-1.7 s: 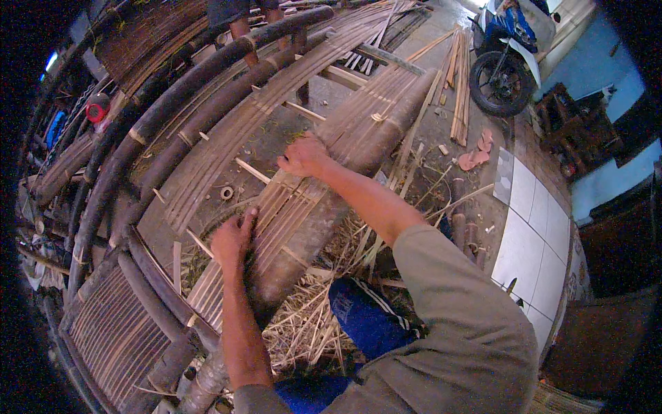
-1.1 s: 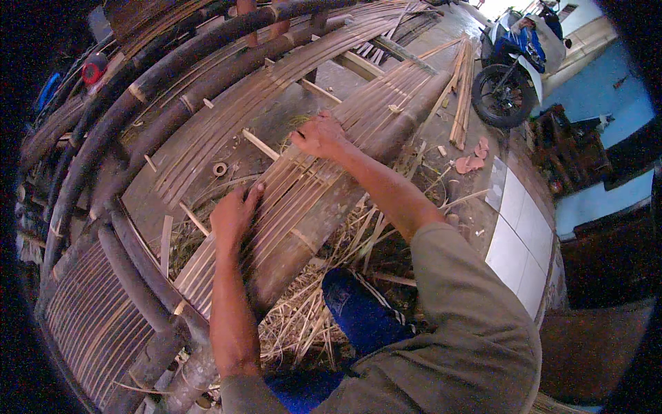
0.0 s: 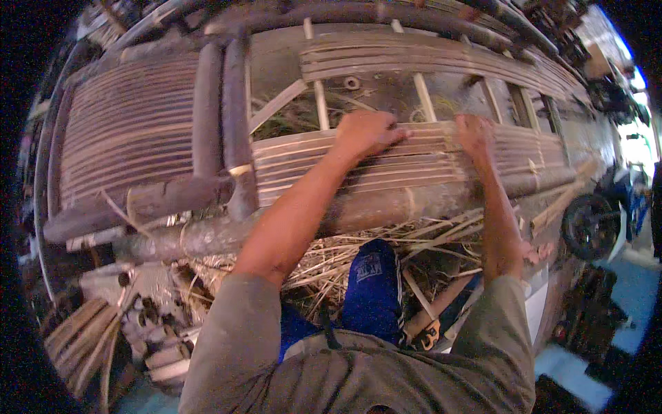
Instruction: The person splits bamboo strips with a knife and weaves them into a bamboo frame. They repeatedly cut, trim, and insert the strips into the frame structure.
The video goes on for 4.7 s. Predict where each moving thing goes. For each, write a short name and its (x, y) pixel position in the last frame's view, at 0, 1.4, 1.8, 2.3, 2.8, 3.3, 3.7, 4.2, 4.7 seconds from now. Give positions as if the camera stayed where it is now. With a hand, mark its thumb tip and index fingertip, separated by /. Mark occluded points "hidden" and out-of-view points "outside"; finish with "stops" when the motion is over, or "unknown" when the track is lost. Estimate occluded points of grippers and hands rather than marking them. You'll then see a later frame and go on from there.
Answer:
long flat bamboo strip: (447, 69) (437, 62) (469, 92) (542, 147) (506, 270) (506, 263) (510, 238) (519, 225) (517, 211)
long pale bamboo strip: hidden hidden hidden (547, 163) (547, 163) (547, 163) (521, 127) (563, 145) (590, 217)
left hand: (403, 132)/(387, 125) (400, 127)/(377, 123) (396, 130)/(374, 126) (387, 131)/(377, 102) (342, 119)/(333, 85) (327, 91)/(322, 63) (341, 83)/(342, 59) (396, 77)/(391, 65) (403, 145)/(384, 136)
right hand: (454, 114)/(457, 117) (439, 56)/(433, 63) (481, 87)/(471, 85) (495, 106)/(475, 93) (489, 218)/(478, 216) (488, 223)/(475, 221) (508, 211)/(500, 209) (510, 206)/(501, 198) (501, 190)/(490, 191)

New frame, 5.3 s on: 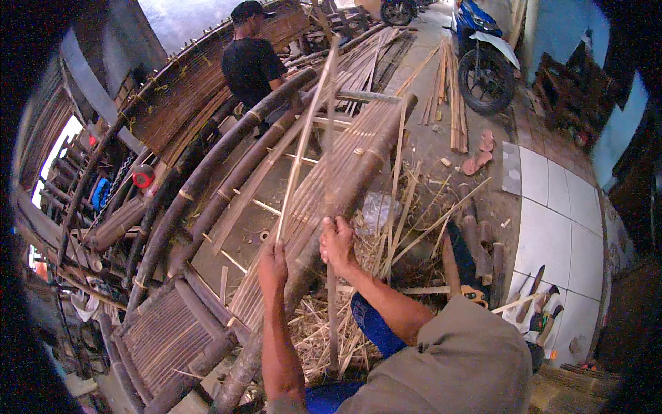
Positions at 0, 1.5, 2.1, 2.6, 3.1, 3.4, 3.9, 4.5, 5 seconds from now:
long flat bamboo strip: (331, 207) (345, 217) (348, 273) (367, 306) (324, 312) (326, 349) (323, 393) outside outside
long pale bamboo strip: (295, 171) (288, 259) stops
long knife with dark handle: hidden hidden hidden hidden hidden (340, 399) (338, 403) (338, 405) (338, 386)
left hand: (280, 240)/(279, 246) (311, 273)/(302, 263) (291, 392)/(292, 394) outside (304, 391)/(310, 380) outside/(288, 399) outside outside outside
right hand: (326, 220)/(329, 229) (333, 249)/(328, 251) (386, 275)/(369, 267) (365, 311)/(354, 316) (323, 309)/(319, 315) (335, 328)/(329, 334) (350, 393)/(352, 387) (359, 405)/(359, 396) (340, 390)/(342, 382)

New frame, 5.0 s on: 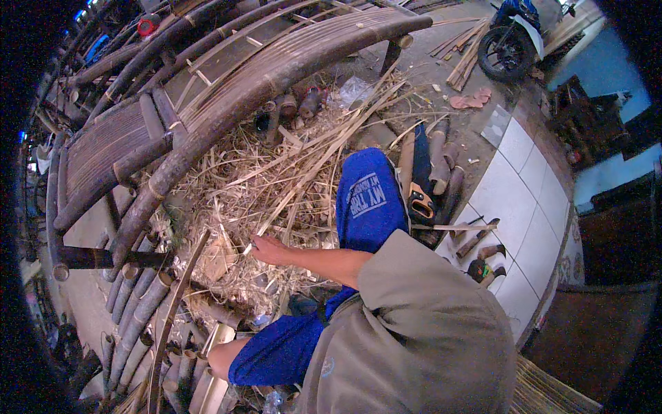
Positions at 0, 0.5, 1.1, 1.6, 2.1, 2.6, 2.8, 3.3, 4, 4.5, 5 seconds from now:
long flat bamboo strip: (168, 326) (150, 380) (125, 406) (131, 398) (128, 407) (126, 405) (131, 409) (135, 397) (138, 393) (136, 385) (145, 386)
long knife with dark handle: (249, 247) (218, 237) (199, 310) (149, 328) (170, 307) (161, 329) (150, 337) (138, 350) (155, 371) (186, 297) (197, 305)
left hand: (181, 372)/(186, 363) outside/(127, 412) unknown
right hand: (250, 254)/(255, 248) (249, 265)/(253, 256) (234, 316)/(225, 302) (201, 338)/(207, 329) (225, 321)/(221, 306) (225, 338)/(201, 319) (211, 345)/(188, 332) (202, 356)/(194, 341) (213, 340)/(206, 326) (212, 303)/(216, 293) (221, 309)/(221, 296)

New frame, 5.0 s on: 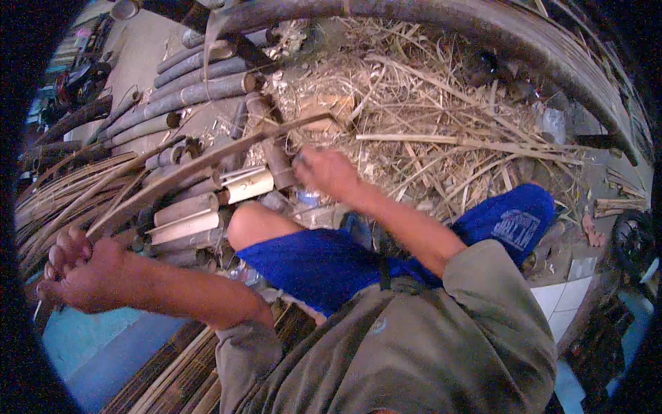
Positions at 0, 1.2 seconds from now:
long flat bamboo strip: (129, 207) (91, 259)
long knife with dark handle: (277, 140) (235, 162)
right hand: (298, 166)/(310, 153) (287, 208)/(300, 194)

